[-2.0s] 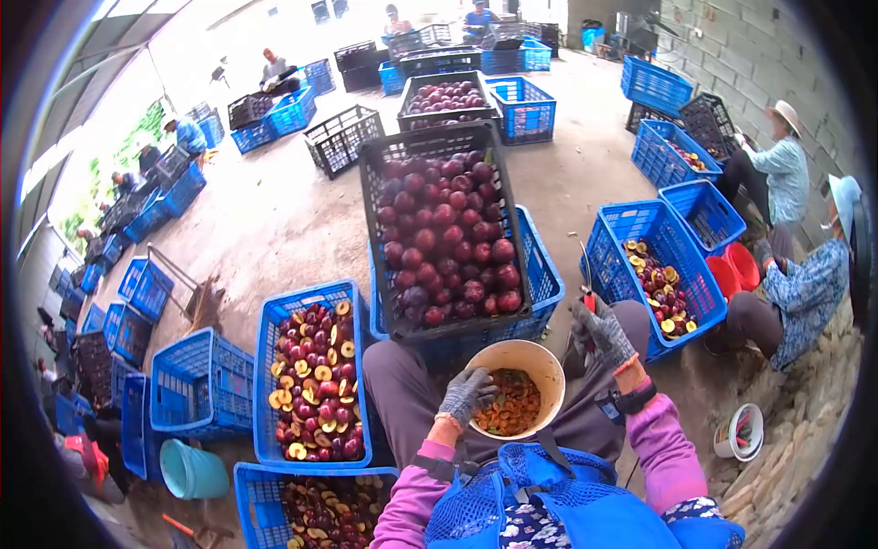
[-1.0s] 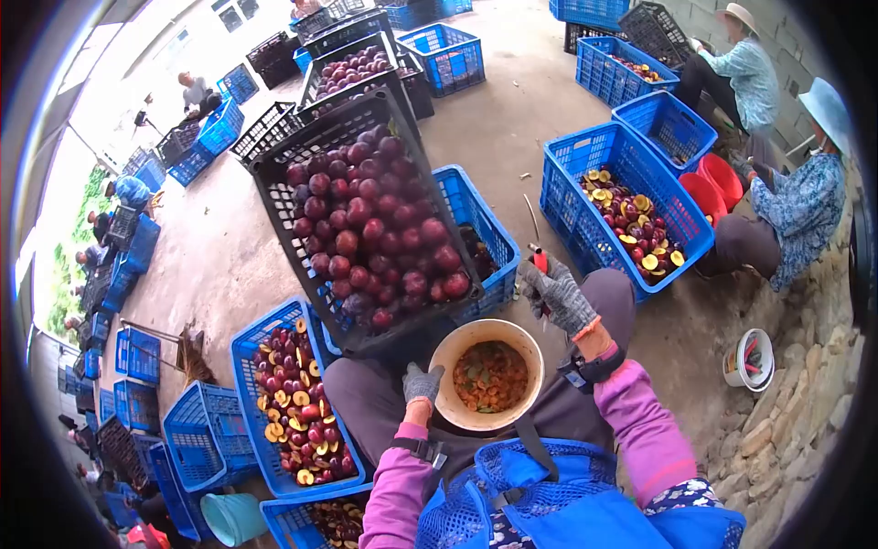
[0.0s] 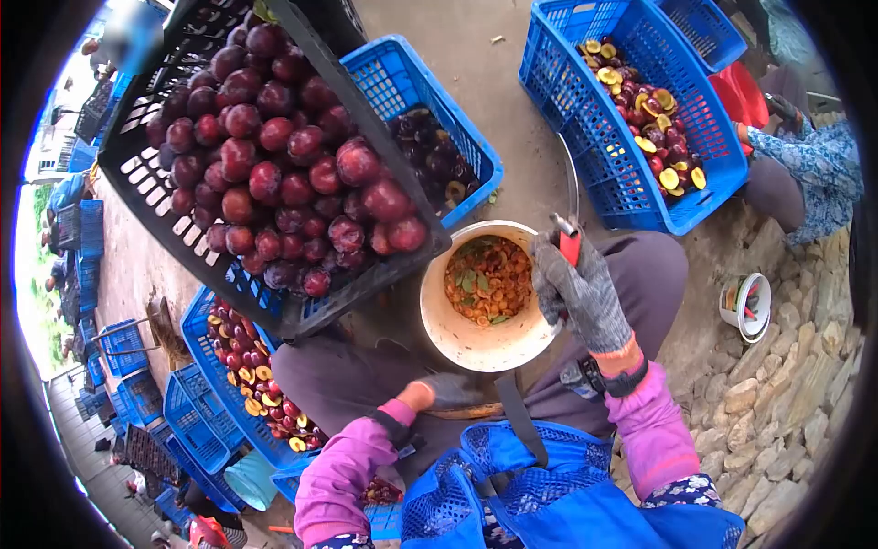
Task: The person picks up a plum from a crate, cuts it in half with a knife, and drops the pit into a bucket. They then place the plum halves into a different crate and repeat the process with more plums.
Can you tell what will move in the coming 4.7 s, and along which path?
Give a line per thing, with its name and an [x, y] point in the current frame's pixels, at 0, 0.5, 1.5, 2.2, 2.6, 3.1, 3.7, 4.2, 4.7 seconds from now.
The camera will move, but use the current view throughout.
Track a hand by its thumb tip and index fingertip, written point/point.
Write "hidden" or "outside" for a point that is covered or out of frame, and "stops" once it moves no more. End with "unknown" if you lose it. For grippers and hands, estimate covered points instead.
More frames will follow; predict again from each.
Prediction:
curved knife with red handle: [571, 233] [549, 208] [528, 268] [464, 329] [429, 366] [336, 495] outside [308, 523] [484, 512]
small wooden stool: [469, 409] [520, 418] [530, 447] hidden hidden hidden hidden hidden hidden
left hand: [479, 397]/[476, 391] [514, 419]/[513, 413] [484, 385]/[490, 373] [477, 367]/[460, 354] outside/[353, 548] [404, 524]/[406, 522] [406, 519]/[405, 517] [404, 524]/[403, 519] [401, 529]/[401, 523]
right hand: [541, 248]/[537, 253] [518, 231]/[519, 228] [511, 284]/[515, 274] [459, 355]/[461, 347] [430, 383]/[438, 377] [345, 503]/[343, 484] outside [325, 532]/[320, 507] [441, 517]/[465, 480]

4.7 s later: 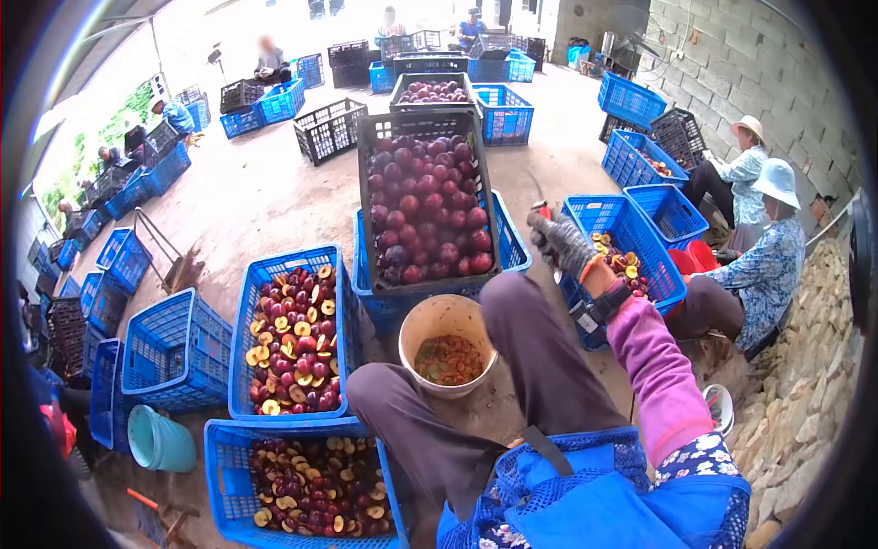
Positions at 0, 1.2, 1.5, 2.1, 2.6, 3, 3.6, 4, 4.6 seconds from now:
curved knife with red handle: [543, 210] hidden hidden [511, 329] [492, 441] [484, 430] [455, 352] [484, 288] [479, 295]
small wooden stool: hidden hidden hidden hidden [498, 441] [496, 445] [480, 382] hidden hidden

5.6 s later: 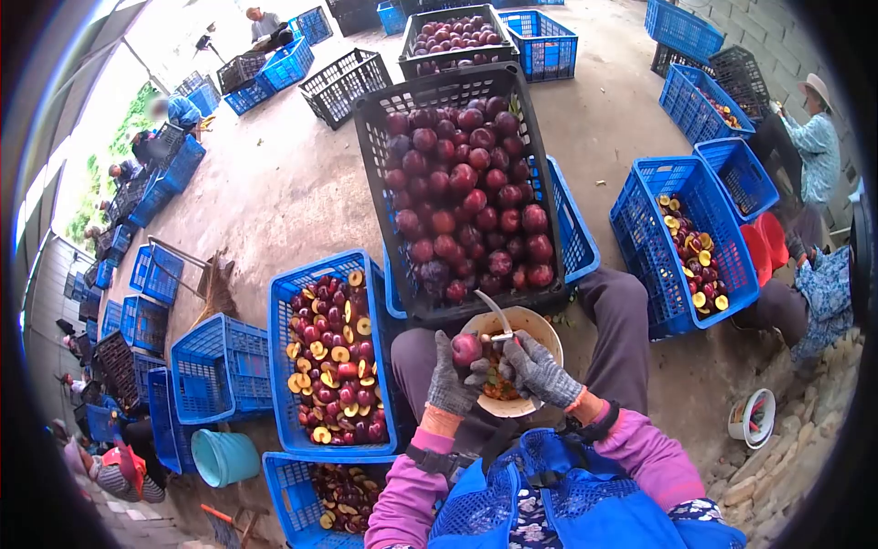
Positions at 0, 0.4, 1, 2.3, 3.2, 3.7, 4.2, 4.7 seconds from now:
curved knife with red handle: [505, 325] [504, 348] [508, 356] [516, 347] [514, 344] [518, 335] [510, 344] [505, 350]
red plum: [466, 349] [478, 363] [496, 366] [476, 338] [507, 339] [511, 327] [494, 335] [488, 338]
left hand: [437, 335]/[476, 335] [454, 354]/[482, 352] [475, 351]/[494, 351] [455, 325]/[482, 324] [486, 325]/[505, 325] [510, 316]/[500, 300] [498, 329]/[470, 312] [496, 333]/[476, 316]
right hand: [509, 351]/[501, 349] [519, 379]/[508, 364] [513, 375]/[516, 370] [520, 380]/[516, 367] [517, 364]/[522, 344] [518, 360]/[519, 345] [516, 360]/[521, 354] [509, 365]/[513, 355]

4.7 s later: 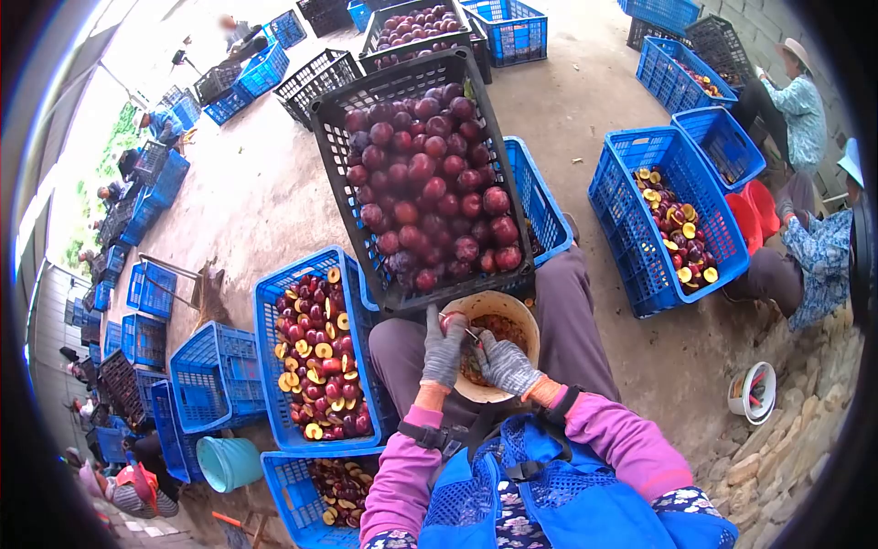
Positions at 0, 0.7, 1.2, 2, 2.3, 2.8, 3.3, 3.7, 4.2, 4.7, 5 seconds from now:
curved knife with red handle: [472, 335] [475, 331] [489, 330] [467, 292] [450, 272] [472, 274] stops
red plum: [454, 324] [452, 309] [478, 356] [443, 344] [428, 338] [458, 343] [478, 346] [470, 328] [452, 345] [423, 373] [367, 419]
left hand: [459, 318]/[443, 303] [468, 322]/[437, 266] [469, 344]/[477, 342] [424, 327]/[437, 333] [405, 321]/[424, 329] [447, 333]/[438, 323] [481, 325]/[478, 326] [428, 305]/[460, 314] [414, 344]/[418, 338] [389, 374]/[405, 364] [374, 408]/[374, 400]
right hand: [477, 350]/[482, 340] [476, 341]/[480, 330] [483, 347]/[481, 337] [474, 299]/[478, 292] [462, 278]/[458, 265] [459, 345]/[452, 330] [464, 356]/[457, 348] [495, 318]/[480, 331] [489, 321]/[472, 327] [425, 370]/[420, 358] [444, 341]/[446, 334]

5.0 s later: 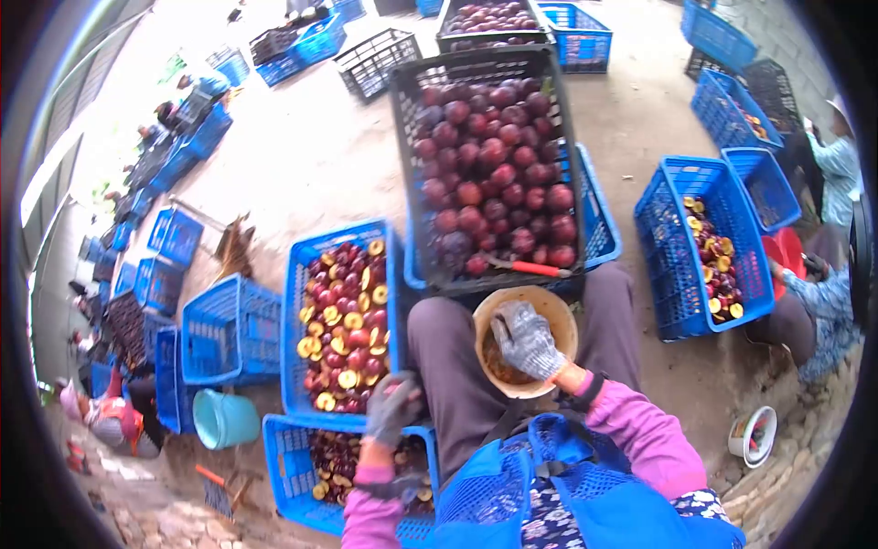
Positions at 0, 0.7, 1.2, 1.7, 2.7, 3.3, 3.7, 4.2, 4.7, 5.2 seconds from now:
curved knife with red handle: [524, 266] [511, 265] [555, 298] [532, 312] [527, 326] [511, 313] [505, 308] [498, 302] [501, 289] [522, 316]
red plum: hidden hidden [463, 222] [493, 322] [515, 338] [502, 320] [496, 315] [487, 313] [489, 299] [486, 306]
left hand: [409, 384]/[410, 377] [479, 220]/[463, 213] [465, 216]/[463, 217] [465, 302]/[501, 304] [497, 323]/[514, 327] [487, 306]/[499, 306] [479, 300]/[492, 300] [468, 298]/[485, 300] [470, 286]/[484, 286] [458, 287]/[490, 289]
right hand: [498, 326]/[501, 319] [518, 268]/[517, 263] [550, 307]/[549, 307] [539, 340]/[539, 325] [525, 350]/[531, 340] [515, 332]/[523, 332] [509, 331]/[519, 321] [501, 330]/[507, 318] [502, 325]/[502, 306] [525, 340]/[524, 331]

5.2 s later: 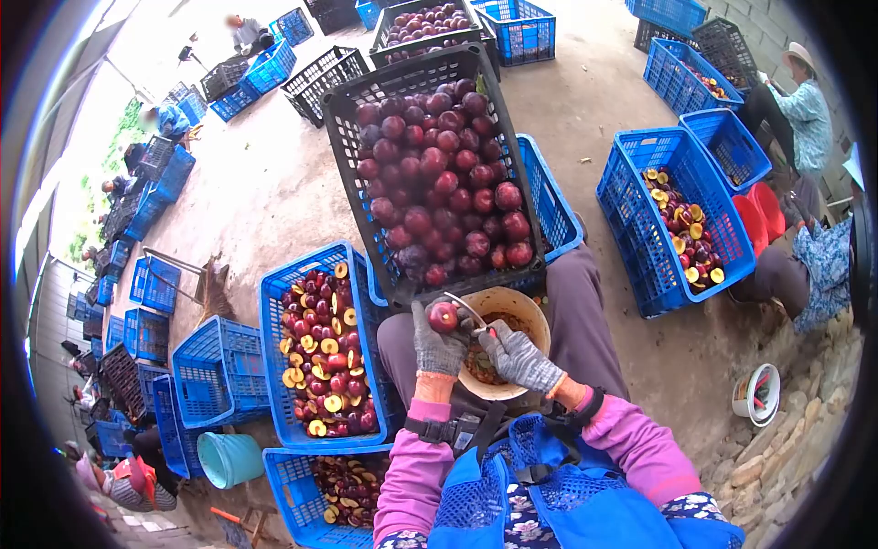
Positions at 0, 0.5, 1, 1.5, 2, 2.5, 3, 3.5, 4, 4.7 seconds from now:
curved knife with red handle: [480, 323] [485, 328] [497, 319] [491, 315] [482, 320] [484, 319] [488, 319] [486, 327] [488, 335] [458, 265]
red plum: [443, 317] [476, 322] [483, 307] [471, 303] [465, 303] [462, 300] [473, 302] [459, 303] [433, 323] [438, 332]
left hand: [413, 303]/[444, 300] [444, 304]/[471, 305] [473, 288]/[459, 275] [479, 302]/[440, 281] [463, 297]/[444, 282] [467, 296]/[447, 277] [473, 297]/[451, 279] [472, 308]/[434, 264] [440, 331]/[433, 286] [414, 314]/[440, 327]
right hand: [487, 346]/[485, 337] [490, 347]/[497, 342] [492, 334]/[497, 318] [494, 332]/[500, 320] [484, 336]/[493, 331] [482, 336]/[488, 326] [487, 334]/[492, 321] [486, 342]/[486, 332] [490, 346]/[498, 342] [454, 319]/[453, 311]

